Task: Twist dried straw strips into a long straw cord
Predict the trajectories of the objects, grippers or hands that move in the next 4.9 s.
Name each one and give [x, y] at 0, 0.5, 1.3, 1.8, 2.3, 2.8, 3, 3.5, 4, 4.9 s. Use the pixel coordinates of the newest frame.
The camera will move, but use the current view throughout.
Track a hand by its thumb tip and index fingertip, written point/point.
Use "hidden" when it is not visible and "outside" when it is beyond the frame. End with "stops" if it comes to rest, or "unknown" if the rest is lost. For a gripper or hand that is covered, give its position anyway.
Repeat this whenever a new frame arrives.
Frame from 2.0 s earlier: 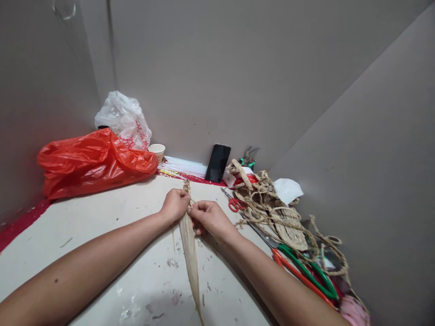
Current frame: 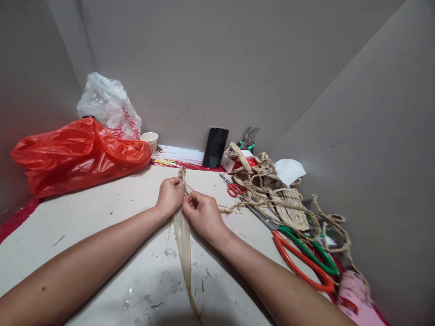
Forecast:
braided straw cord: [184, 179] [184, 183] [185, 191] [184, 190] [184, 189] [183, 188] [184, 186] [186, 186] stops
flat dried straw strip: [184, 244] [206, 219] [177, 256] [111, 204] [185, 241] [157, 278] stops
right hand: [186, 203]/[185, 209] [202, 181]/[204, 186] [174, 227]/[182, 236] [109, 164]/[114, 179] [163, 209]/[179, 224] [203, 175]/[202, 177] [193, 172]/[198, 176] [195, 179]/[196, 178] [191, 184]/[194, 187] [194, 187]/[195, 190]

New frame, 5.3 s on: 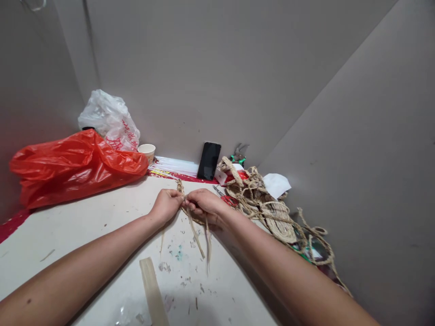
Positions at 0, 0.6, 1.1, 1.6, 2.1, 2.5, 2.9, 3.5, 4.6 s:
left hand: [185, 199]/[187, 202] [183, 197]/[183, 200] [183, 196]/[183, 195] [181, 196]/[179, 196] [179, 197]/[180, 195] [182, 202]/[183, 204] [181, 202]/[178, 208] [197, 247]/[196, 252] [187, 198]/[186, 205]
right hand: [187, 200]/[185, 206] [182, 200]/[181, 205] [192, 183]/[193, 193] [176, 192]/[182, 202] [177, 193]/[183, 202] [182, 200]/[183, 203] [182, 200]/[186, 204] [183, 202]/[192, 204] [186, 199]/[192, 203]

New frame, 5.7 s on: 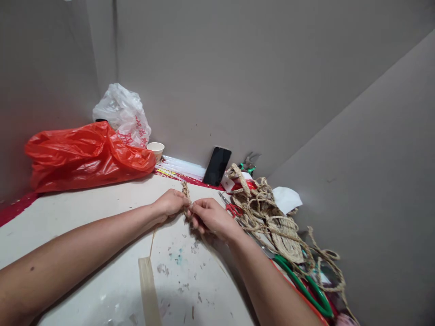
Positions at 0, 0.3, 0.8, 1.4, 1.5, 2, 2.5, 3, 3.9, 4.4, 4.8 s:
left hand: [190, 204]/[188, 207] [191, 204]/[184, 205] [191, 202]/[187, 204] [191, 207]/[189, 210] [190, 208]/[188, 209] [188, 210]/[190, 216] [187, 210]/[189, 215] [187, 203]/[187, 211] stops

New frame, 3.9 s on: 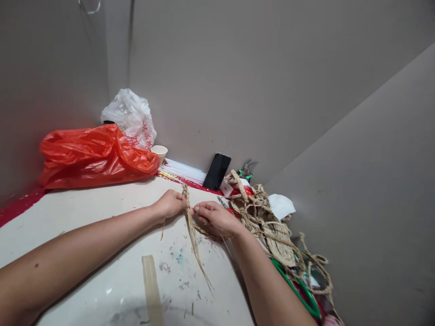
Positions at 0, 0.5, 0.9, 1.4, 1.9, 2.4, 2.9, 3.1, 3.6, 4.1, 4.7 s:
flat dried straw strip: [152, 291] [152, 291] [152, 291] [152, 291] [152, 291] [152, 291] [152, 291] [152, 291] [152, 291] [173, 267] [171, 245]
left hand: [189, 206]/[190, 211] [187, 207]/[189, 211] [192, 205]/[190, 209] [191, 206]/[190, 206] [189, 206]/[187, 210] [189, 207]/[189, 211] [189, 207]/[192, 207] [186, 206]/[190, 207] [151, 238]/[146, 236] [155, 231]/[155, 225] [193, 203]/[186, 197]
right hand: [194, 209]/[193, 217] [190, 210]/[188, 221] [181, 230]/[180, 233] [195, 200]/[194, 205] [186, 200]/[188, 212] [188, 199]/[188, 213] [188, 201]/[190, 212] [190, 203]/[195, 213] [194, 205]/[202, 213] [192, 205]/[199, 214] [191, 202]/[193, 210]

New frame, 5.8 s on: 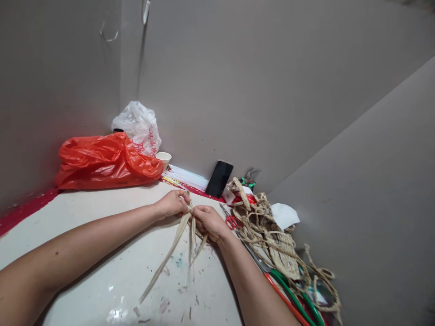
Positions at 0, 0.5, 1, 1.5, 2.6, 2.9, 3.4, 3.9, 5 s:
flat dried straw strip: [170, 254] [202, 200] [81, 151] [98, 196] stops
left hand: [191, 212]/[190, 203] [198, 176]/[196, 169] [110, 98]/[126, 95] [196, 223]/[190, 217] [191, 216]/[187, 211] [193, 215]/[190, 211] [190, 212]/[189, 214] [193, 212]/[192, 213] [191, 209]/[184, 216]

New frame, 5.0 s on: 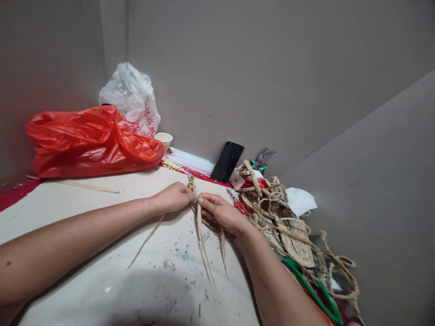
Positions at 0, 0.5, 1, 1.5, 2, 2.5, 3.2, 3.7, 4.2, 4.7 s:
braided straw cord: [194, 191] [194, 192] [193, 192] [193, 192] [193, 194] [192, 194] [195, 193] [197, 201] [195, 198] [194, 197]
right hand: [196, 199]/[202, 209] [197, 198]/[199, 209] [194, 199]/[204, 210] [193, 203]/[197, 210] [190, 201]/[194, 210] [193, 200]/[200, 212] [194, 202]/[203, 209] [199, 200]/[206, 206] [198, 205]/[200, 211] [195, 208]/[203, 215]

